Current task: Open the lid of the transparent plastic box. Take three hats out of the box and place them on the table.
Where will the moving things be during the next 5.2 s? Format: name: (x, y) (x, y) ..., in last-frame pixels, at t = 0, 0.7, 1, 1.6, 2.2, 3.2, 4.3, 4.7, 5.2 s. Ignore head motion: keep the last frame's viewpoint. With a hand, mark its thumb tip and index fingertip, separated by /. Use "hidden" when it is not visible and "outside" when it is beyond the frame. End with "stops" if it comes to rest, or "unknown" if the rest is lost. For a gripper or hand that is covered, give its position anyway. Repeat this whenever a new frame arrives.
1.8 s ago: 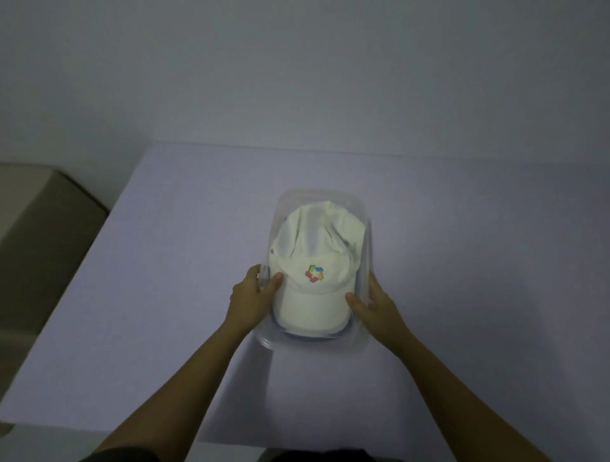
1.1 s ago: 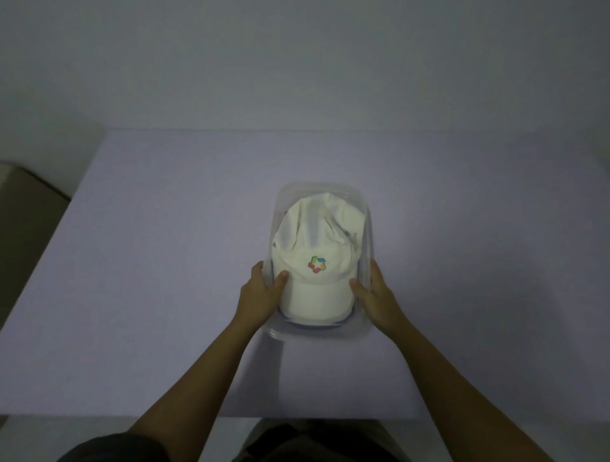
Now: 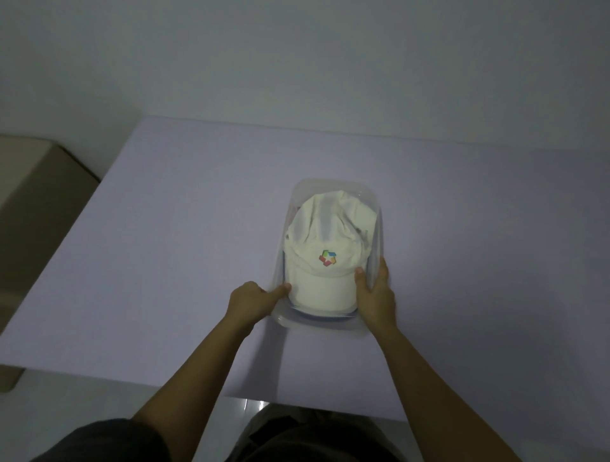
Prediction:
transparent plastic lid: (329, 253) (328, 254) (328, 255) (330, 255) (330, 253) (239, 224) (227, 250) stops
left hand: (287, 281)/(269, 302) (292, 291)/(268, 306) (292, 289)/(269, 299) (293, 286)/(268, 294) (295, 286)/(271, 295) (195, 255)/(186, 248) (178, 276)/(162, 283) (235, 249)/(216, 242) (277, 252)/(275, 252)
right hand: (361, 267)/(384, 256) (359, 269)/(377, 263) (360, 268)/(377, 262) (367, 270)/(382, 258) (370, 268)/(385, 255) (372, 286)/(387, 266) (373, 290)/(375, 278) (368, 282)/(382, 265) (351, 244)/(362, 238)

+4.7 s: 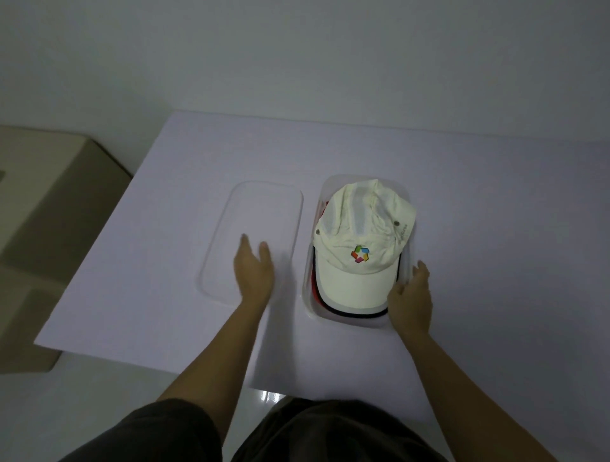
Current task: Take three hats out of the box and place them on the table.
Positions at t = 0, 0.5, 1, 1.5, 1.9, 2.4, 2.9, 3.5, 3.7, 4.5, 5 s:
transparent plastic box: (359, 252) (361, 252) (362, 257) (360, 257) (360, 256) (361, 255) (360, 256) (359, 256) (358, 256) (357, 255) (351, 270)
white cap with colorful logo: (361, 246) (363, 246) (433, 192) (490, 210) (501, 200) stops
navy cap with maroon brim: hidden hidden (349, 266) (349, 266) (349, 266) (357, 265) (492, 248) (464, 291) stops
red cap with black patch: (315, 284) (315, 284) (315, 284) (315, 284) (315, 284) (315, 284) (315, 284) (315, 284) (315, 284) (356, 248) (401, 195)
left hand: (267, 244)/(248, 236) (309, 247)/(306, 247) (308, 251)/(315, 264) (311, 248)/(312, 252) (312, 249)/(309, 250) (311, 249)/(313, 256) (312, 248)/(311, 252) (313, 249)/(311, 251) (312, 248)/(311, 251) (311, 248)/(312, 253) (307, 252)/(296, 248)
right hand: (401, 281)/(416, 264) (385, 241)/(395, 235) (502, 175)/(498, 174) (528, 203)/(526, 205) (444, 203)/(438, 194) (373, 224)/(374, 214) (565, 189)/(557, 203) (499, 230)/(504, 215) (398, 238)/(396, 224) (349, 248)/(368, 234) (415, 194)/(440, 180)

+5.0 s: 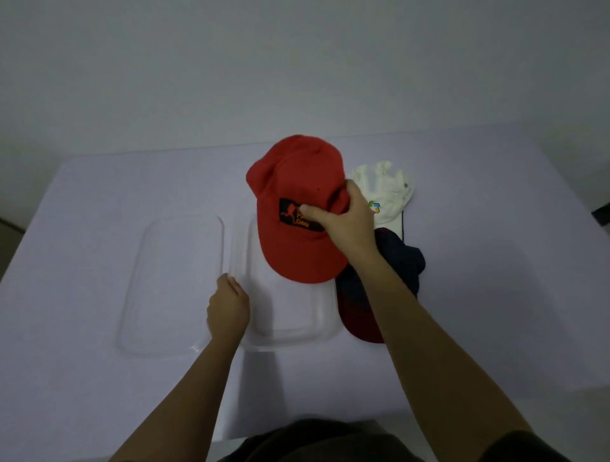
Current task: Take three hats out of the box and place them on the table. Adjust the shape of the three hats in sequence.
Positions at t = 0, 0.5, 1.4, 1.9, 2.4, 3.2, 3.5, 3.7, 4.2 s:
transparent plastic box: (284, 286) (287, 273) (287, 273) (287, 273) (286, 271) (261, 273) stops
red cap with black patch: (300, 208) (462, 204) (456, 221) stops
left hand: (229, 280)/(220, 278) (346, 258)/(324, 241) (344, 271)/(323, 242) (325, 254)/(307, 239) (233, 301)/(217, 272) (248, 285)/(239, 258) (350, 322)/(349, 295) (363, 338)/(349, 304) (377, 357)/(357, 313)
right hand: (307, 206)/(328, 187) (479, 188)/(499, 170) (464, 211)/(481, 195) (377, 246)/(376, 225) (326, 292)/(331, 254) (325, 295)/(327, 266) (403, 328)/(405, 290) (404, 343)/(414, 296) (400, 350)/(411, 303)

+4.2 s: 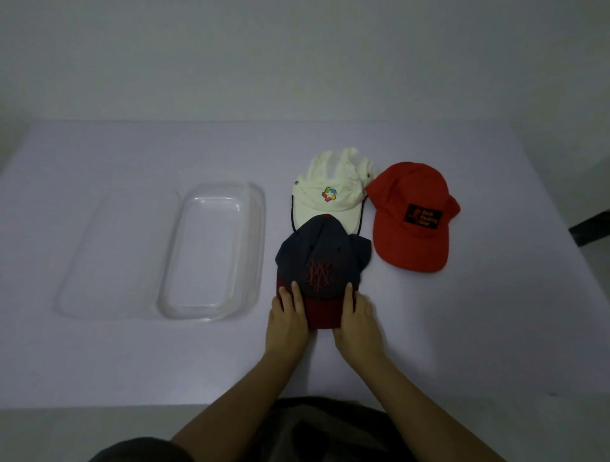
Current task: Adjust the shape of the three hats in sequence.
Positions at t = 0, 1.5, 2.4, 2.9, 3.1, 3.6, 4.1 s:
navy cap with maroon brim: (321, 270) (327, 243) (332, 228) (326, 242) (325, 242) (330, 236) (323, 258)
left hand: (308, 343)/(295, 298) (306, 305)/(299, 297) (306, 278)/(313, 282) (306, 308)/(304, 303) (304, 292)/(314, 299) (294, 293)/(295, 263) (291, 260)/(308, 264)
right hand: (332, 339)/(351, 294) (363, 302)/(361, 293) (350, 281)/(348, 263) (352, 300)/(352, 271) (341, 291)/(337, 269) (359, 273)/(350, 253) (368, 253)/(346, 251)

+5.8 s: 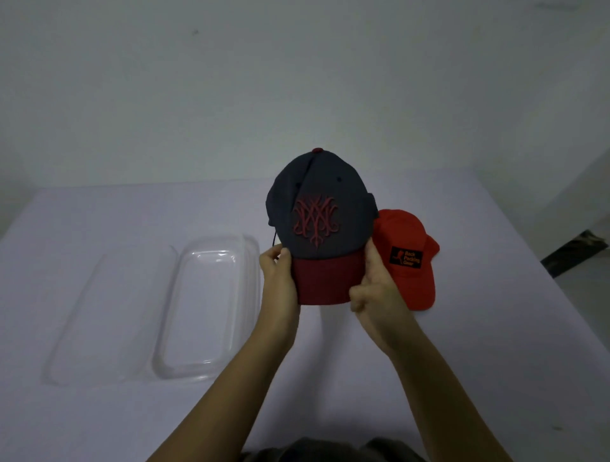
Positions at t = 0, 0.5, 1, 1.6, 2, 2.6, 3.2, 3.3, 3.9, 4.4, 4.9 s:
white cap with colorful logo: (276, 237) (276, 237) (276, 237) (276, 237) (276, 237) (276, 237) (276, 237) (276, 237) (306, 201) (302, 182) (304, 134)
navy cap with maroon brim: (321, 226) (324, 206) (322, 244) (321, 236) (323, 230) (314, 254) (312, 314) (312, 320) stops
left hand: (286, 242)/(291, 237) (333, 265)/(305, 211) (302, 257)/(294, 265) (309, 237)/(306, 247) (293, 257)/(294, 254) (304, 315)/(307, 275) (292, 393)/(299, 344) (286, 384)/(287, 334) (286, 242)/(277, 229) (285, 241)/(281, 238) (297, 209)/(290, 189)
right hand: (343, 302)/(354, 223) (362, 261)/(368, 251) (336, 254)/(357, 257) (340, 229)/(346, 246) (343, 243)/(352, 261) (342, 309)/(340, 296) (353, 386)/(347, 350) (362, 382)/(355, 340) (325, 243)/(331, 227) (314, 250)/(322, 227) (340, 212)/(338, 185)

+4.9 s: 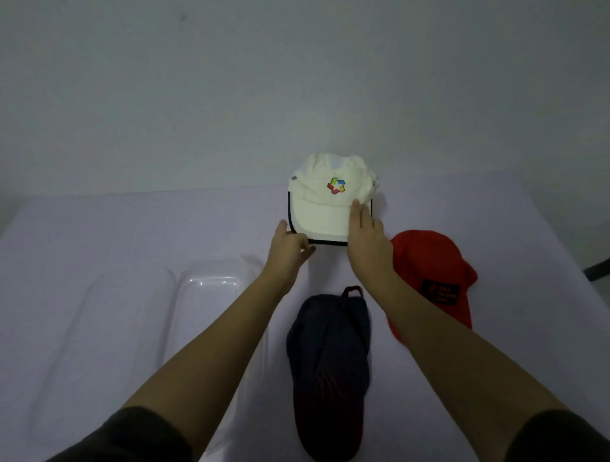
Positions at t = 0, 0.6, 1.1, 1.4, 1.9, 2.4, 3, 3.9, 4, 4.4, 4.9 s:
white cap with colorful logo: (332, 197) (318, 223) (324, 254) (332, 261) (327, 262) (352, 269) (333, 279) (343, 323) (338, 293) (317, 314) (327, 307)
left hand: (312, 244)/(304, 218) (291, 254)/(284, 226) (306, 270)/(302, 240) (318, 262)/(308, 231) (289, 280)/(287, 257) (303, 269)/(309, 269) (295, 252)/(270, 212) (308, 270)/(295, 242) (298, 266)/(283, 234) (274, 286)/(279, 244) (306, 291)/(288, 263)
right hand: (363, 242)/(361, 208) (353, 270)/(358, 236) (343, 257)/(341, 231) (334, 259)/(338, 229) (360, 275)/(366, 241) (355, 272)/(357, 249) (363, 286)/(362, 243) (360, 270)/(367, 243) (372, 269)/(372, 237) (355, 281)/(360, 250) (351, 282)/(367, 271)

